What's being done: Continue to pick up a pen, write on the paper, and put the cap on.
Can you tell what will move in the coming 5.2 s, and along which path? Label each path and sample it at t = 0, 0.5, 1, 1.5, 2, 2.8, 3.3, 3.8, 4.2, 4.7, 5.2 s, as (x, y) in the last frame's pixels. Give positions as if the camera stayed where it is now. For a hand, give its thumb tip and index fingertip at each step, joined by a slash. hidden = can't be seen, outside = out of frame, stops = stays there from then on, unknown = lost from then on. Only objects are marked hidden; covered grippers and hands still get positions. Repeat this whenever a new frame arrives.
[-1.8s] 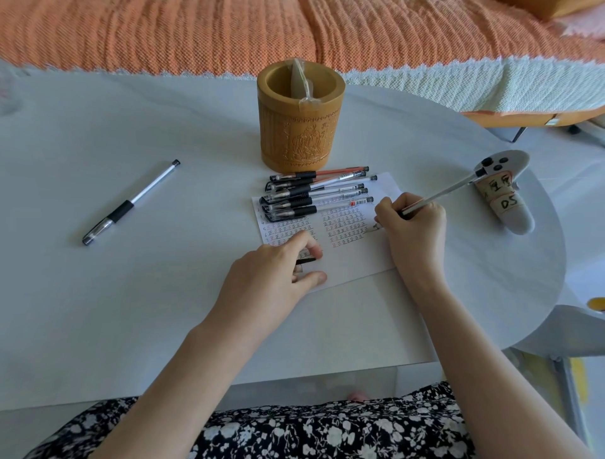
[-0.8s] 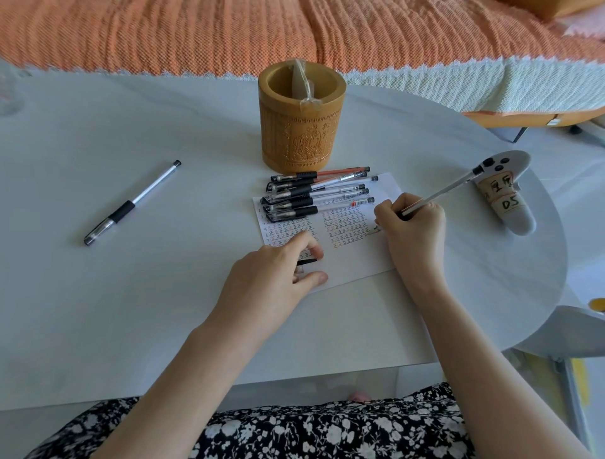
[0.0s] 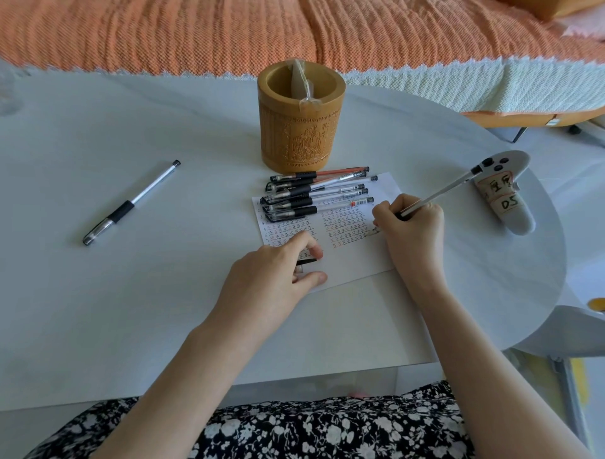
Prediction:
black gel pen: (426, 201) (426, 200) (427, 200) (406, 209) (379, 217) (324, 194) (316, 203) hidden hidden hidden hidden
pen cap with black clip: (305, 261) (305, 262) (305, 262) (311, 244) (317, 249) hidden hidden hidden hidden hidden hidden
black gel pen: (131, 203) (131, 203) (131, 203) (131, 203) (131, 203) (131, 203) (131, 203) (131, 203) (149, 211) (171, 203) (305, 220)
left hand: (333, 266)/(323, 250) (335, 267)/(324, 249) (334, 267)/(324, 251) (317, 248)/(325, 227) (327, 252)/(329, 223) (298, 211)/(294, 203) (290, 214)/(283, 198) (181, 202)/(177, 177) (136, 212)/(146, 189) (171, 209)/(177, 188) (292, 237)/(287, 214)
right hand: (380, 212)/(402, 229) (380, 213)/(403, 227) (384, 214)/(402, 228) (367, 195)/(351, 223) (331, 216)/(336, 238) (330, 206)/(325, 224) (332, 209)/(334, 223) (320, 214)/(321, 219) (312, 216)/(311, 221) (309, 218)/(308, 226) (315, 203)/(316, 217)

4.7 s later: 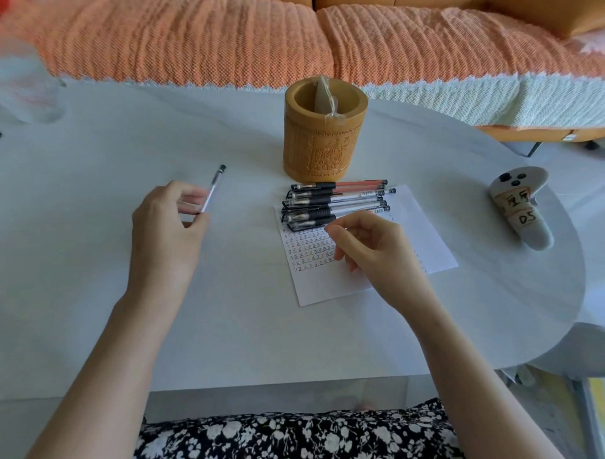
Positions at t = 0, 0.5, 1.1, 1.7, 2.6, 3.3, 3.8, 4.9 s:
black gel pen: (203, 208) (332, 229) (354, 221) (420, 218) (454, 216) stops
pen cap with black clip: hidden hidden (305, 250) (329, 254) (330, 268) stops
left hand: (200, 214)/(206, 194) (315, 245)/(310, 223) (337, 233)/(339, 244) (369, 255)/(347, 253) (355, 275)/(349, 256) stops
right hand: (330, 227)/(329, 235) (337, 213)/(338, 226) (371, 201)/(361, 210) (399, 211)/(372, 188) (408, 215)/(423, 241) (405, 216)/(422, 241) (408, 216)/(424, 241) (409, 219)/(426, 240)

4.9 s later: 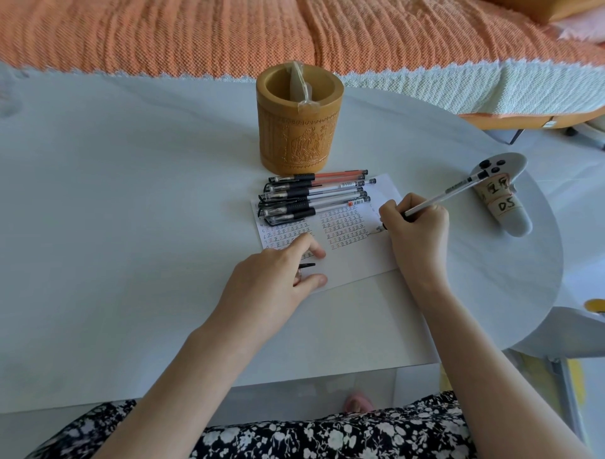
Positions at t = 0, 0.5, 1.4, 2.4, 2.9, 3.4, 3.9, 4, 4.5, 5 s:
black gel pen: (432, 202) (431, 202) (431, 200) (440, 196) (405, 206) (372, 217) (354, 211) (352, 212) (344, 207) (317, 186)
pen cap with black clip: (305, 266) (304, 266) (305, 266) (310, 243) (314, 246) (319, 247) (301, 236) (301, 236) (289, 218) hidden
left hand: (333, 270)/(326, 251) (333, 270)/(326, 250) (333, 270)/(325, 251) (319, 245)/(326, 235) (329, 253)/(321, 222) (332, 256)/(322, 236) (320, 236)/(310, 244) (320, 236)/(310, 245) (305, 220)/(297, 217) (288, 194)/(277, 183)
right hand: (390, 210)/(406, 231) (385, 211)/(403, 231) (386, 214)/(406, 231) (405, 180)/(390, 207) (364, 197)/(371, 223) (331, 215)/(351, 239) (332, 219)/(321, 223) (330, 220)/(321, 225) (328, 208)/(329, 231) (338, 213)/(336, 222)

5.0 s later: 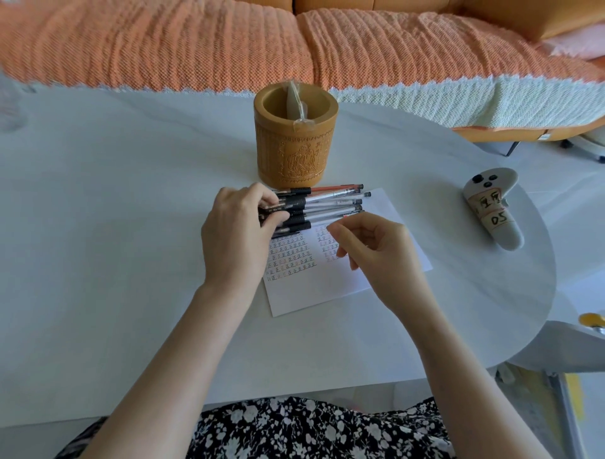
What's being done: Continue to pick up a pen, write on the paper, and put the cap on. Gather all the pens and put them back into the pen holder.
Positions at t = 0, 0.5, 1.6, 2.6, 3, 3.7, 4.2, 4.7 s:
bunch of gel pens: (314, 208) (314, 208) (310, 206) (389, 159) (410, 149) (452, 90) (406, 23) outside
bamboo pen holder: (295, 138) (295, 138) (295, 138) (295, 138) (297, 130) (292, 193) stops
left hand: (284, 209)/(273, 198) (283, 252)/(265, 210) (296, 278)/(296, 263) (305, 150)/(246, 86) (314, 139)/(273, 73) (312, 216)/(269, 136) (311, 100)/(315, 107) (323, 89)/(341, 108)
right hand: (332, 227)/(330, 236) (312, 228)/(320, 171) (312, 222)/(320, 198) (351, 175)/(350, 170) (358, 172)/(358, 165) (363, 140)/(360, 161) (326, 89)/(308, 98) (282, 78)/(275, 131)

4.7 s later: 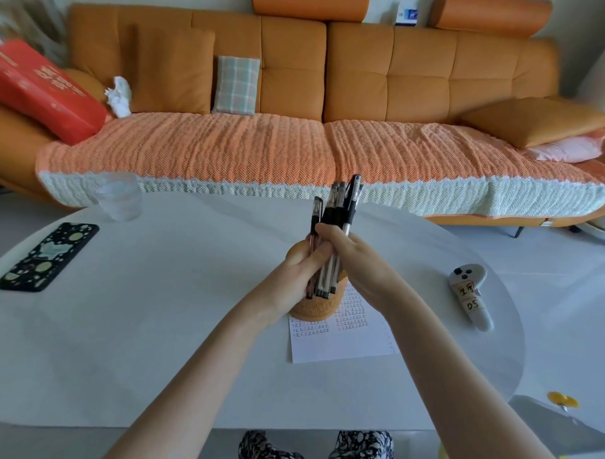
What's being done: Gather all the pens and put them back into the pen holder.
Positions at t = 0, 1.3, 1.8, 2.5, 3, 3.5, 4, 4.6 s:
bunch of gel pens: (332, 238) (303, 238) (263, 226) (278, 234) (296, 244) (259, 232) (291, 237) (266, 234)
small bunch of black pens: hidden (322, 229) (328, 216) (306, 252) hidden hidden hidden hidden
black gel pen: hidden hidden hidden hidden (307, 250) (314, 234) hidden hidden
black gel pen: hidden hidden hidden hidden hidden (270, 222) (302, 226) (317, 222)
red gel pen: hidden (283, 234) (250, 225) (265, 235) (281, 240) (249, 239) (278, 240) (258, 240)
left hand: (335, 241)/(346, 240) (301, 241)/(307, 245) (273, 234)/(280, 236) (286, 248)/(292, 252) (298, 249)/(310, 255) (268, 250)/(274, 254) (295, 254)/(304, 258) (273, 252)/(285, 255)
right hand: (315, 225)/(308, 246) (301, 219)/(315, 238) (314, 198)/(323, 213) (305, 208)/(314, 208) (307, 213)/(314, 231) (311, 206)/(318, 212) (302, 198)/(307, 198) (321, 202)/(324, 189)

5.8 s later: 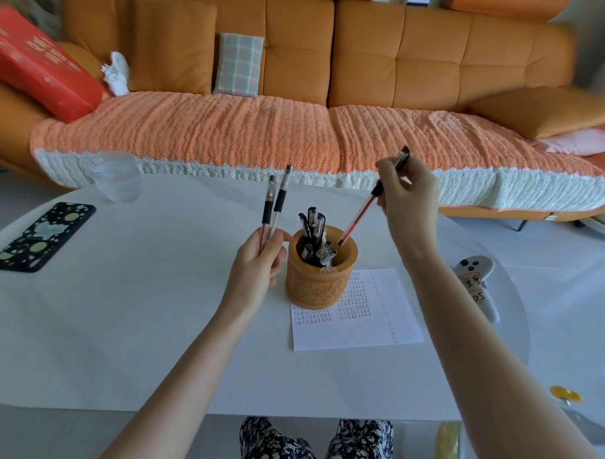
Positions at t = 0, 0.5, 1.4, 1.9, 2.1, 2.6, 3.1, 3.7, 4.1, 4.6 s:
bunch of gel pens: (271, 218) (285, 216) hidden hidden hidden (318, 240) (318, 240) (318, 240) (318, 240) (328, 208)
bamboo pen holder: (320, 270) (320, 270) (320, 270) (320, 270) (320, 270) (320, 270) (320, 270) (320, 270) (319, 270) (328, 240)
red gel pen: (372, 198) (329, 227) hidden hidden hidden hidden hidden hidden hidden hidden
gel pen with black grip: (278, 210) (292, 209) hidden hidden hidden hidden hidden hidden hidden hidden
red gel pen: (267, 221) (279, 220) (266, 220) (310, 207) (374, 193) (346, 235) (346, 235) (346, 235) (346, 235) (355, 208)
left hand: (280, 233)/(291, 243) (291, 230)/(305, 243) (281, 233)/(290, 251) (312, 232)/(312, 239) (325, 262)/(302, 226) (321, 231)/(306, 201) (313, 217)/(318, 200) (320, 197)/(304, 190) (286, 195)/(288, 198) (301, 290)/(303, 277)
right hand: (386, 162)/(382, 176) (322, 180)/(322, 185) (307, 204)/(314, 198) (327, 181)/(328, 182) (390, 172)/(393, 172) (337, 220)/(342, 211) (329, 213)/(320, 205) (340, 208)/(349, 203) (302, 287)/(336, 226) (313, 250)/(343, 209)

